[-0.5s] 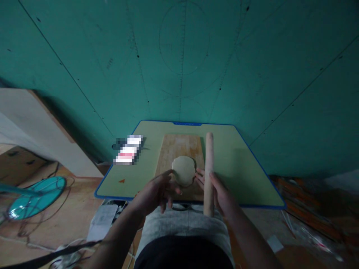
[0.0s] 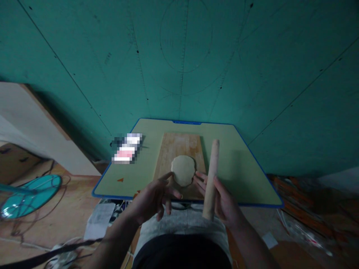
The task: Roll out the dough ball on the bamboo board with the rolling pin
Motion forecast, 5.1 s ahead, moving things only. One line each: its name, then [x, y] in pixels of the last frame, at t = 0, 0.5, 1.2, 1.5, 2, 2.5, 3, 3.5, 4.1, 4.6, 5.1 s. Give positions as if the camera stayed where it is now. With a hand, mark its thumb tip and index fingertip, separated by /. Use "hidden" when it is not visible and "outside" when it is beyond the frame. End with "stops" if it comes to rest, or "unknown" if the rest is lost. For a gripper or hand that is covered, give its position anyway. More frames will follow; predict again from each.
wooden rolling pin: [212, 178] [212, 179] [213, 166] [212, 167] [191, 155] [180, 174] [181, 165] [183, 165] [182, 171] [182, 156] [184, 169]
left hand: [169, 179]/[173, 173] [176, 195]/[177, 181] [192, 183]/[196, 177] [193, 181]/[195, 182] [147, 153]/[154, 168] [162, 177]/[166, 171] [172, 155]/[169, 156] [172, 156]/[171, 156] [177, 172]/[171, 158] [171, 146]/[167, 146] [174, 167]/[172, 159]
right hand: [213, 175]/[198, 174] [213, 177]/[197, 176] [217, 168]/[204, 174] [216, 167]/[204, 174] [202, 170]/[201, 168] [191, 173]/[190, 171] [194, 146]/[193, 148] [196, 145]/[194, 148] [199, 158]/[197, 153] [196, 137]/[195, 138] [197, 162]/[195, 164]

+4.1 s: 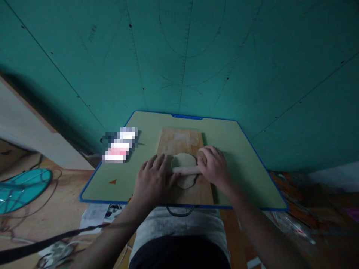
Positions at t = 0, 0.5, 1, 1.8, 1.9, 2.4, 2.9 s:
wooden rolling pin: [182, 171] [182, 154] [184, 168] [184, 158] [184, 154] [177, 158] [178, 160]
left hand: [177, 173]/[170, 157] [169, 142]/[165, 143] [173, 167]/[171, 158] [181, 155]/[171, 150] [179, 147]/[170, 146] [151, 141]/[149, 137] [122, 139]/[120, 136]
right hand: [200, 156]/[198, 151] [197, 133]/[195, 135] [198, 161]/[196, 163] [198, 146]/[199, 153] [197, 140]/[198, 146] [197, 152]/[198, 159] [197, 153]/[199, 161]

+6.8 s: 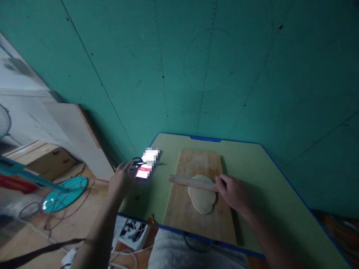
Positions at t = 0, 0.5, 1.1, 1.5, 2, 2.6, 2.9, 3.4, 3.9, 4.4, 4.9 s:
wooden rolling pin: [197, 184] [197, 184] [196, 184] [201, 184] [202, 199] [203, 185] [201, 190] [201, 192] [202, 187] [200, 193] [201, 178]
flattened round of dough: [202, 194] [202, 194] [202, 194] [202, 194] [201, 194] [202, 194] [202, 194] [202, 194] [202, 194] [202, 195] [201, 185]
bamboo cutting board: [200, 191] [200, 191] [200, 191] [200, 191] [200, 191] [200, 191] [200, 191] [200, 191] [200, 191] [200, 191] [198, 180]
right hand: [217, 178]/[220, 188] [217, 179]/[220, 188] [217, 178]/[220, 188] [217, 179]/[219, 187] [222, 192]/[225, 200] [221, 169]/[223, 176] [226, 181]/[227, 188] [228, 190]/[227, 195] [225, 180]/[225, 190] [230, 187]/[228, 193] [222, 172]/[224, 182]

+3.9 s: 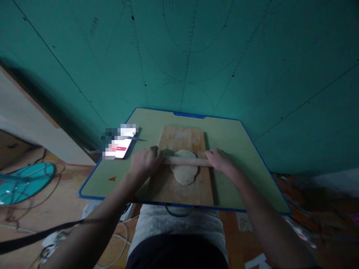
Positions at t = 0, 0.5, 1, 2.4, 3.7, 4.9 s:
wooden rolling pin: [185, 161] [183, 167] [184, 154] [183, 152] [183, 149] [184, 145]
flattened round of dough: [185, 167] [185, 168] [184, 160] stops
bamboo cutting board: [182, 163] [182, 163] [181, 156] stops
left hand: [158, 150]/[156, 157] [154, 160]/[154, 164] unknown
right hand: [206, 154]/[206, 162] [211, 159]/[208, 165] [204, 147]/[205, 156] [205, 146]/[204, 151] [206, 150]/[204, 152] [203, 141]/[204, 146]

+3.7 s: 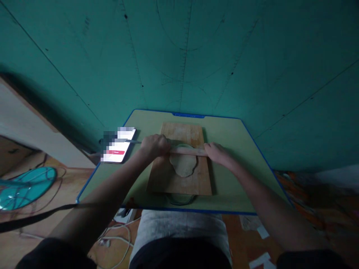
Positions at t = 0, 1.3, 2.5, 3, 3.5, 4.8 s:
wooden rolling pin: [183, 151] [184, 146] [183, 144] [183, 143] [184, 149] [182, 159]
left hand: [165, 145]/[163, 148] [161, 140]/[161, 141] [166, 137]/[165, 128] [162, 135]/[165, 129] [160, 146]/[161, 144] [180, 143]/[176, 138]
right hand: [206, 151]/[204, 152] [204, 141]/[205, 146] unknown

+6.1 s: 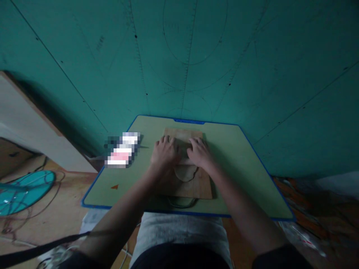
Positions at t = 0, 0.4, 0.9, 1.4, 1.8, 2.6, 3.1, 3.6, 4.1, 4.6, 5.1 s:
wooden rolling pin: [182, 161] [182, 174] [182, 173] [180, 167] [181, 180] [182, 163] [179, 174] [181, 172] [163, 141] [144, 163] [144, 163]
left hand: [178, 147]/[175, 143] [179, 172]/[177, 159] [183, 174]/[178, 158] [183, 166]/[176, 154] [184, 194]/[177, 172] [183, 154]/[177, 142] [181, 184]/[176, 166] [183, 177]/[178, 161] [160, 154]/[157, 156] [151, 166]/[150, 169] [151, 166]/[151, 170]
right hand: [190, 148]/[188, 141] [192, 170]/[190, 158] [192, 171]/[187, 157] [189, 163]/[188, 150] [193, 192]/[190, 171] [190, 153]/[189, 143] [189, 177]/[190, 161] [189, 168]/[189, 155] [197, 145]/[190, 139] [183, 165]/[177, 154] [172, 168]/[171, 156]

